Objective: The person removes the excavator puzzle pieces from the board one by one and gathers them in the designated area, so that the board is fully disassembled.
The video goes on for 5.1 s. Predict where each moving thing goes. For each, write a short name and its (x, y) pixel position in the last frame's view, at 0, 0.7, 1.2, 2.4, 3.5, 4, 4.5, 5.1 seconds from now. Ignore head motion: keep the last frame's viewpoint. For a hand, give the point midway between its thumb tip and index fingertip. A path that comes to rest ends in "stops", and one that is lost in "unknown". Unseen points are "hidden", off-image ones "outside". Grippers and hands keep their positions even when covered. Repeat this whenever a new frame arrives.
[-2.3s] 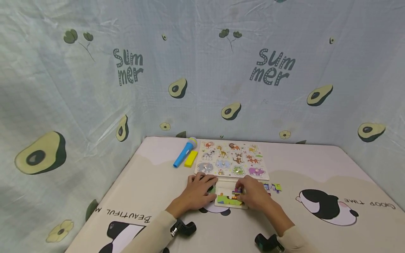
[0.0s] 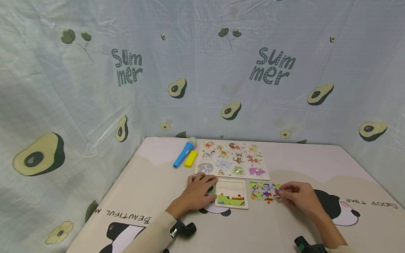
green corner puzzle piece: (222, 200) (222, 200) (222, 200) (222, 200) (222, 199) (222, 198) (226, 198) (246, 199)
right hand: (277, 191) (278, 196) (278, 196) (243, 193) (220, 199) (219, 198) (223, 194) (241, 195)

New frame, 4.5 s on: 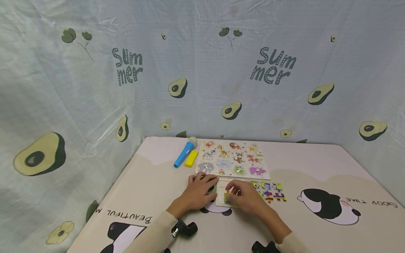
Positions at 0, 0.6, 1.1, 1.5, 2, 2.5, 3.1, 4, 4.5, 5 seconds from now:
green corner puzzle piece: (227, 197) (246, 198) (256, 202) (257, 207) (257, 206) (257, 206) (257, 206) hidden hidden hidden
right hand: (224, 194) (242, 194) (253, 200) (256, 205) (257, 206) (255, 205) (255, 204) (237, 197) (230, 202) (231, 201)

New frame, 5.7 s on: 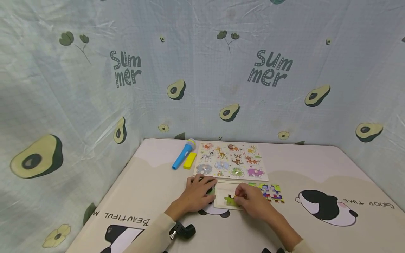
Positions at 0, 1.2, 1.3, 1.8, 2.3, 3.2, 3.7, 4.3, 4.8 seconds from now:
lime green edge puzzle piece: (231, 201) (255, 200) (259, 200) (268, 206) (269, 209) stops
right hand: (232, 198) (254, 196) (258, 196) (267, 201) (269, 204) (270, 207) stops

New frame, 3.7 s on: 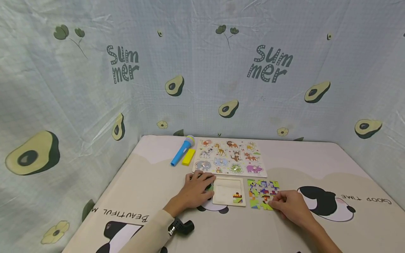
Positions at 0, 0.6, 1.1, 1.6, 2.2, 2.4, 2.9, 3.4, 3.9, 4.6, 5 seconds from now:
green and red corner puzzle piece: (237, 198) (237, 198) (237, 198) (237, 198) (237, 198) (237, 198) (237, 198) (237, 198) (237, 197) (241, 194) (253, 191)
right hand: (269, 204) (268, 204) (267, 204) (267, 203) (262, 199) (255, 196) (239, 194) (232, 199) (232, 199) (237, 193) (249, 191)

